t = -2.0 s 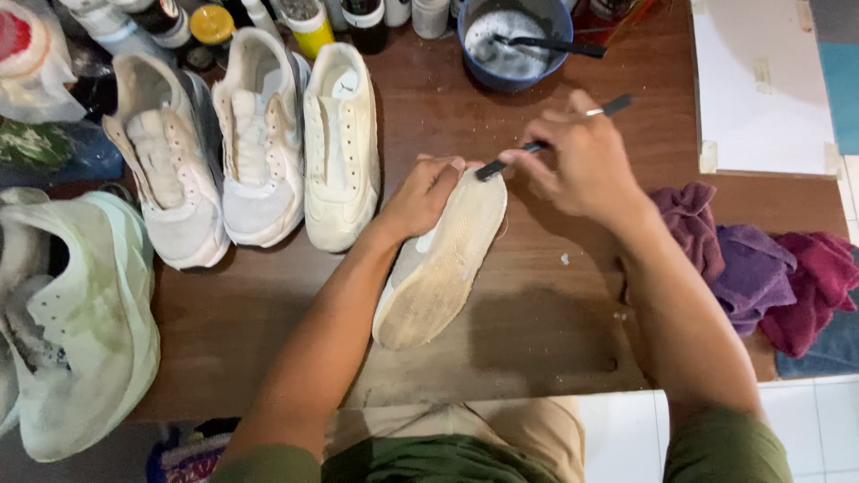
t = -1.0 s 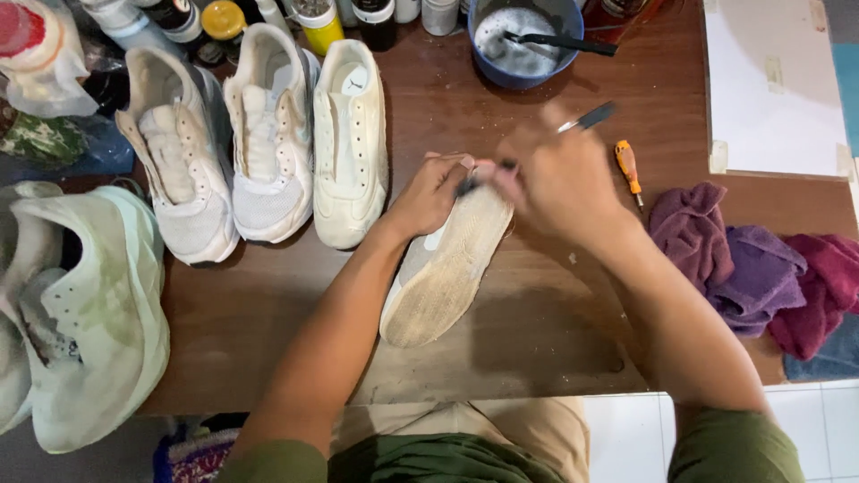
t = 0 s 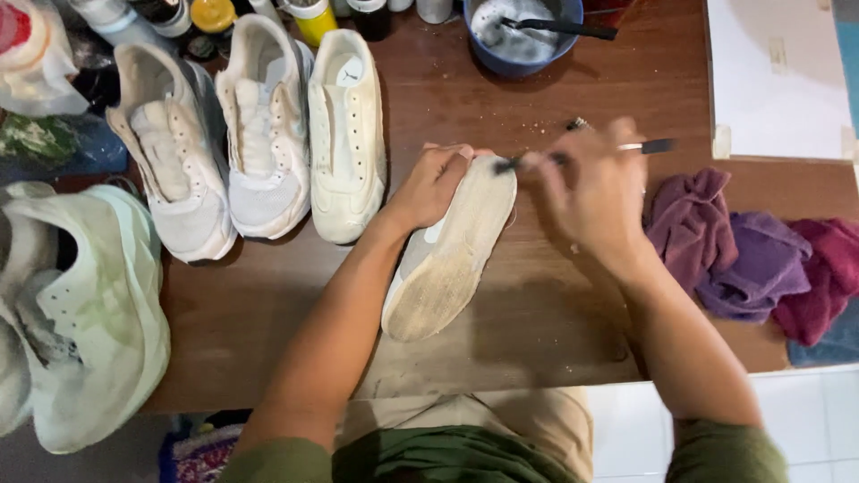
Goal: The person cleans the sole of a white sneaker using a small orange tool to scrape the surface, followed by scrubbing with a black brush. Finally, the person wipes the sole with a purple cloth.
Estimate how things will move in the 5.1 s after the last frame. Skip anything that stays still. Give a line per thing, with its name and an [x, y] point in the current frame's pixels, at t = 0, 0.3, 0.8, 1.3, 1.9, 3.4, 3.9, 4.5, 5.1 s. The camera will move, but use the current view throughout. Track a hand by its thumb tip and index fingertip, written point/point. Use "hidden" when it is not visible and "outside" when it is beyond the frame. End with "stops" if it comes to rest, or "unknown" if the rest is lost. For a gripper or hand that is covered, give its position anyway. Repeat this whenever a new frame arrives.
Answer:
black scrubbing brush: [582, 156] [578, 176] [528, 248] [567, 231] [527, 247] [539, 217] [535, 230] [556, 201] [564, 217]
right hand: [529, 182]/[545, 182] [524, 197]/[539, 201] [504, 248]/[519, 252] [517, 245]/[541, 246] [487, 261]/[518, 266] [487, 230]/[514, 233] [489, 240]/[515, 246] [493, 227]/[518, 231] [501, 244]/[534, 251]

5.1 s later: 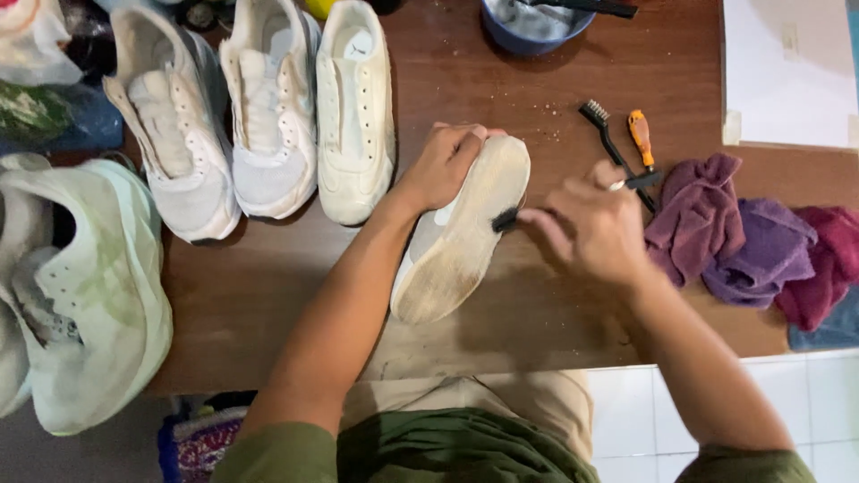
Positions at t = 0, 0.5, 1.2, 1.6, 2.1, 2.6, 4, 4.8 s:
white sneaker with tan sole: [460, 231] [458, 234] [460, 232] [460, 228] [462, 231] [460, 232] [469, 231] [561, 230]
black scrubbing brush: [577, 200] [553, 237] [573, 211] [506, 246] [570, 171] [509, 257] [616, 252] [616, 252]
mauve purple cloth: [695, 215] [695, 215] [695, 215] [695, 215] [695, 215] [695, 215] [821, 235] [605, 250]
left hand: [486, 126]/[486, 157] [485, 128]/[490, 155] [481, 131]/[493, 150] [478, 128]/[494, 143] [477, 132]/[497, 145] [477, 134]/[502, 141] [487, 125]/[513, 140] [549, 223]/[599, 179]
right hand: [512, 227]/[545, 235] [508, 252]/[537, 259] [521, 235]/[539, 243] [476, 249]/[503, 262] [520, 187]/[538, 200] [485, 258]/[513, 272] [851, 268]/[846, 261] [601, 296]/[606, 224]

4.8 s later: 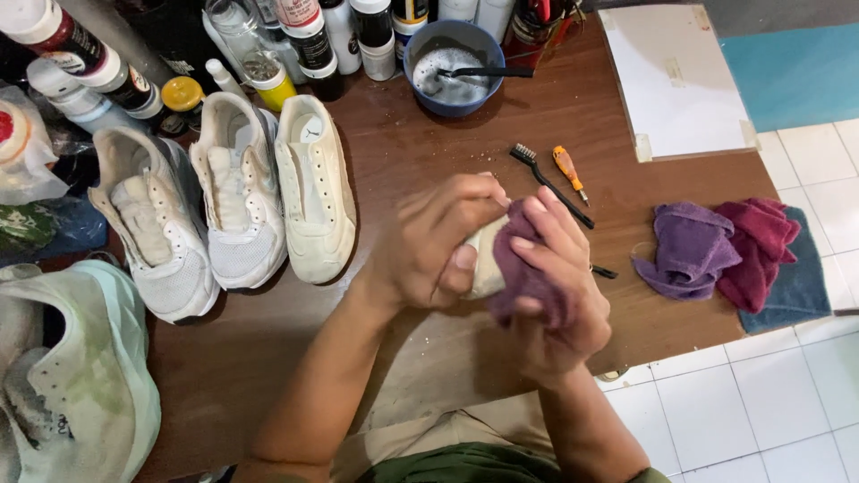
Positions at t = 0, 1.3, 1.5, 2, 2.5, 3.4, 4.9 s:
white sneaker with tan sole: [483, 255] [438, 221] [436, 237] [410, 226] [392, 216] [374, 210] [457, 252]
mauve purple cloth: [529, 266] [472, 270] [444, 293] [471, 224] [477, 246] [430, 254] [641, 252]
left hand: [469, 251]/[507, 209] [416, 174]/[456, 170] [423, 185]/[466, 181] [402, 173]/[438, 162] [352, 144]/[387, 140] [311, 131]/[339, 125] [384, 143]/[453, 157]
right hand: [516, 303]/[517, 244] [433, 323]/[410, 318] [430, 350]/[418, 347] [455, 254]/[470, 238] [494, 242]/[509, 221] [446, 257]/[445, 233] [526, 210]/[521, 182]

